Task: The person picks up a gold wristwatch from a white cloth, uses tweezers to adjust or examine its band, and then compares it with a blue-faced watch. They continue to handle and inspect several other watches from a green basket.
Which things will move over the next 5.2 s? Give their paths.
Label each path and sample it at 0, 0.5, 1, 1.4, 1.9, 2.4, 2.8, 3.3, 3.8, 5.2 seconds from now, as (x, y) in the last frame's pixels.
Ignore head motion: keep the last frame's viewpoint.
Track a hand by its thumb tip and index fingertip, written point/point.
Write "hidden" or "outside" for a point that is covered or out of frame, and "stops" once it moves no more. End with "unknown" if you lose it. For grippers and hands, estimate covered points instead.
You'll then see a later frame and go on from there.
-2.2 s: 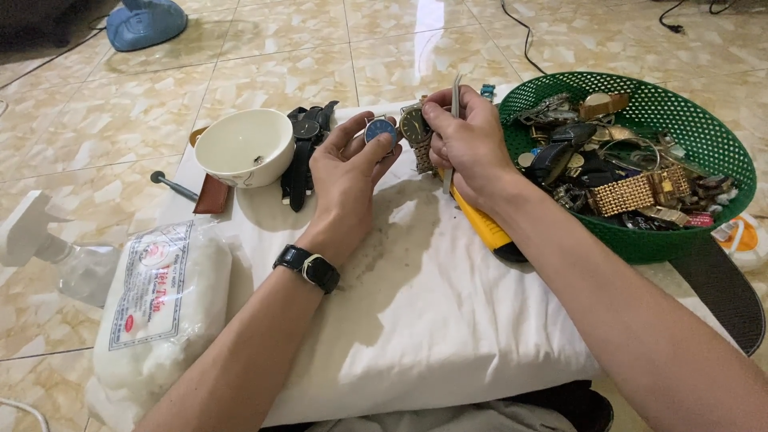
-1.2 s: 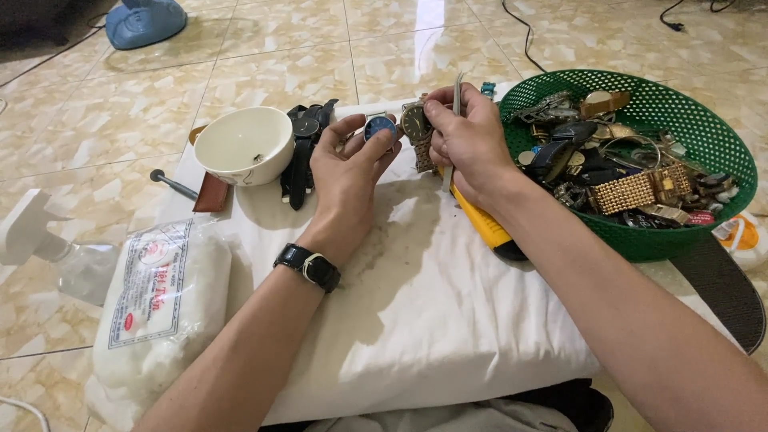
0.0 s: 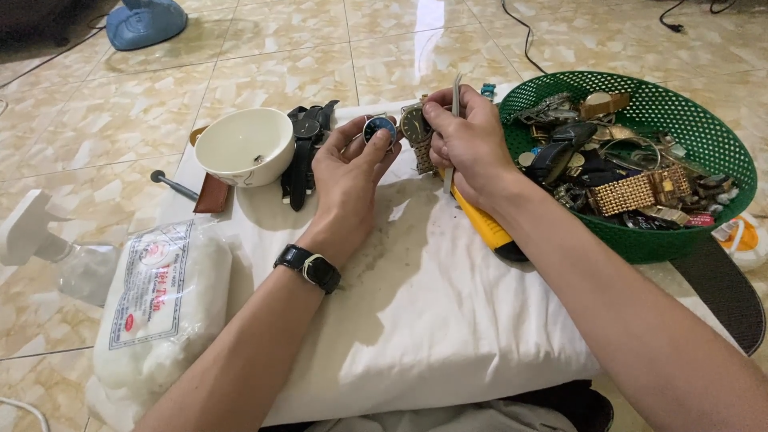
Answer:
blue-faced watch without strap: (380, 131) (380, 131) (380, 131) (374, 128) (373, 125) (372, 127) (374, 131) (376, 135) (380, 133) (348, 134)
metal tweezers: (455, 119) (455, 119) (455, 120) (455, 119) (454, 118) (455, 118) (454, 119) (454, 120) (450, 121) (435, 124)
left hand: (382, 133)/(365, 118) (382, 134)/(365, 120) (386, 135)/(367, 121) (384, 136)/(365, 113) (387, 137)/(362, 114) (379, 132)/(362, 118) (374, 136)/(365, 118) (377, 140)/(370, 118) (376, 124)/(378, 117) (346, 118)/(350, 111)
right hand: (428, 106)/(429, 101) (429, 107)/(428, 103) (428, 107)/(429, 102) (428, 106)/(429, 102) (427, 106)/(428, 103) (427, 106)/(428, 100) (427, 106)/(428, 102) (426, 106)/(427, 102) (415, 112)/(425, 108) (422, 145)/(394, 104)

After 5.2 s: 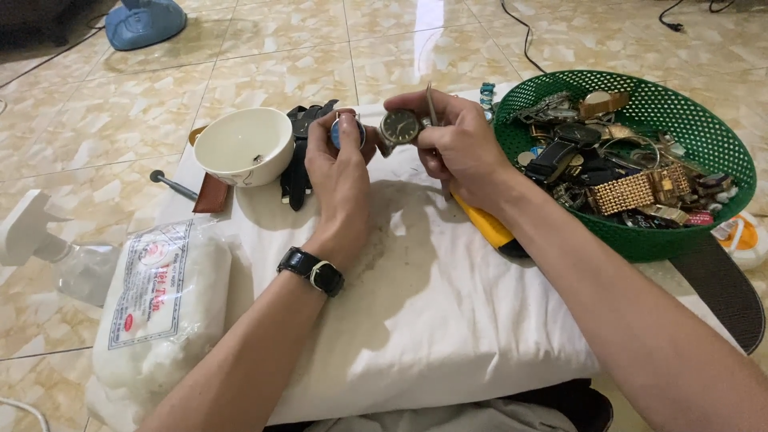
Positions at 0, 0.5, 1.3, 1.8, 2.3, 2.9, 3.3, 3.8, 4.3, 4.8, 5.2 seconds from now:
blue-faced watch without strap: (347, 133) (364, 139) (362, 141) (355, 134) (370, 129) (372, 130) (372, 133) stops
left hand: (345, 117)/(349, 110) (395, 128)/(366, 118) (388, 130)/(365, 120) (360, 136)/(355, 118) (370, 123)/(368, 114) (373, 124)/(369, 116) (373, 124)/(368, 118) (377, 128)/(376, 122) (380, 128)/(377, 117) (378, 128)/(375, 118) (334, 105)/(371, 118)
right hand: (421, 145)/(393, 103) (424, 91)/(415, 107) (413, 103)/(408, 101) (418, 107)/(413, 104) (415, 112)/(417, 111) stops

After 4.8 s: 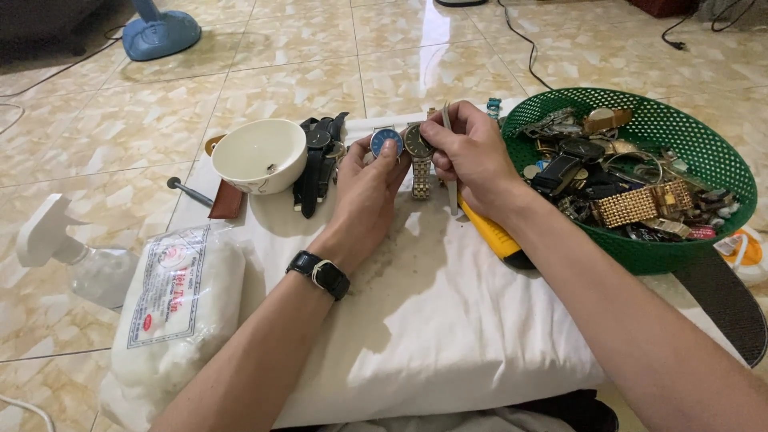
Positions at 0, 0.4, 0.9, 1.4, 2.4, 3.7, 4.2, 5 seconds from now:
left hand: (387, 139)/(384, 130) (346, 117)/(380, 130) (366, 139)/(386, 132) (365, 138)/(388, 125) (366, 139)/(390, 126) (359, 134)/(376, 125) stops

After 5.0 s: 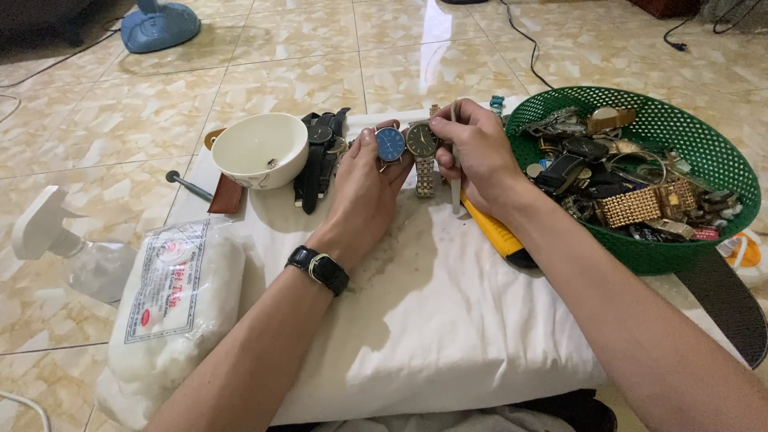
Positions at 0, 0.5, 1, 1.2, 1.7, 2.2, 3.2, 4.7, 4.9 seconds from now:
blue-faced watch without strap: (390, 144) (373, 150) (354, 157) (367, 159) (403, 165) (396, 152) hidden hidden hidden
dark-faced watch with gold and silver band: (422, 146) (424, 148) (434, 169) stops
metal tweezers: (456, 151) (456, 147) (442, 138) (460, 153) (459, 150) (460, 148) (459, 144) (452, 120) (452, 119)
gold watch with wide studded band: (646, 204) (646, 204) (646, 204) (646, 204) (646, 204) (646, 204) (646, 204) (660, 166) (662, 159)
left hand: (363, 128)/(382, 118) (375, 128)/(376, 128) (372, 132)/(359, 138) (382, 143)/(384, 137) (416, 164)/(418, 137) (391, 133)/(402, 117) (607, 204)/(626, 196) (603, 176)/(592, 152) (595, 150)/(586, 135)
right hand: (433, 119)/(432, 120) (433, 120)/(434, 121) (416, 133)/(412, 132) (441, 123)/(435, 115) (434, 124)/(431, 119) (435, 119)/(432, 120) (439, 117)/(436, 120) (436, 115)/(425, 125) (437, 114)/(425, 124)

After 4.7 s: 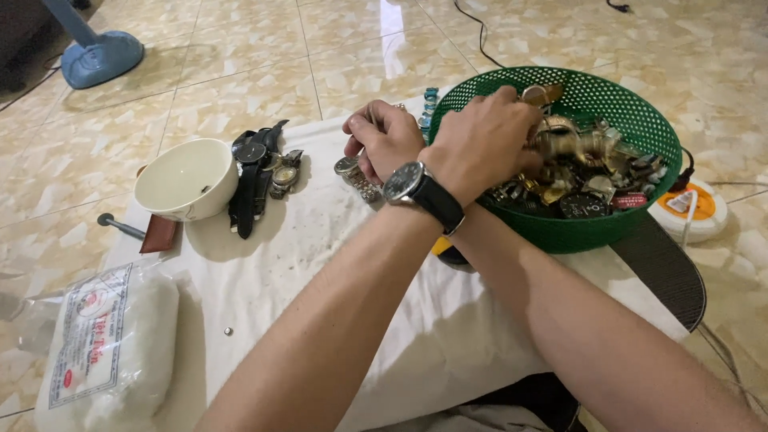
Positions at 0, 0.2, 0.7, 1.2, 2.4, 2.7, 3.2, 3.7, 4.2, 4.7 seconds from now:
metal tweezers: (374, 124) (374, 123) (373, 122) (372, 124) (381, 160) (383, 158) (384, 160) (372, 128) (376, 132) (382, 161)
gold watch with wide studded band: (576, 144) (575, 137) (575, 137) (575, 137) (579, 136) (581, 135) (572, 135) (564, 134) (568, 135) (571, 137)
left hand: (533, 159)/(520, 136) (522, 133)/(512, 120) (492, 195)/(515, 174) (499, 156)/(519, 142) (558, 166)/(552, 125) (554, 149)/(596, 106) (553, 157)/(557, 158) (548, 174)/(540, 153) (545, 177)/(564, 154) (573, 158)/(544, 168)

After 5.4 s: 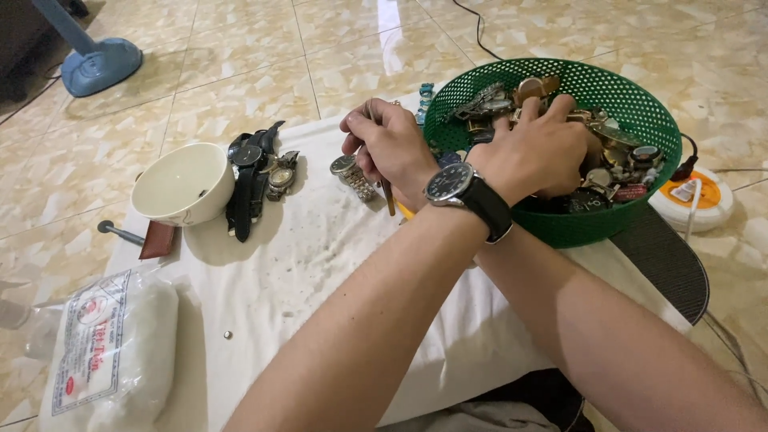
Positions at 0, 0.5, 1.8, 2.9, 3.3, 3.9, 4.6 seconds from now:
gold watch with wide studded band: hidden hidden (561, 119) (547, 148) hidden hidden hidden
left hand: (567, 166)/(568, 170) (579, 158)/(573, 149) (536, 109)/(540, 90) (537, 79)/(521, 87) (551, 140)/(551, 154) (575, 128)/(576, 128) (560, 109)/(558, 110)

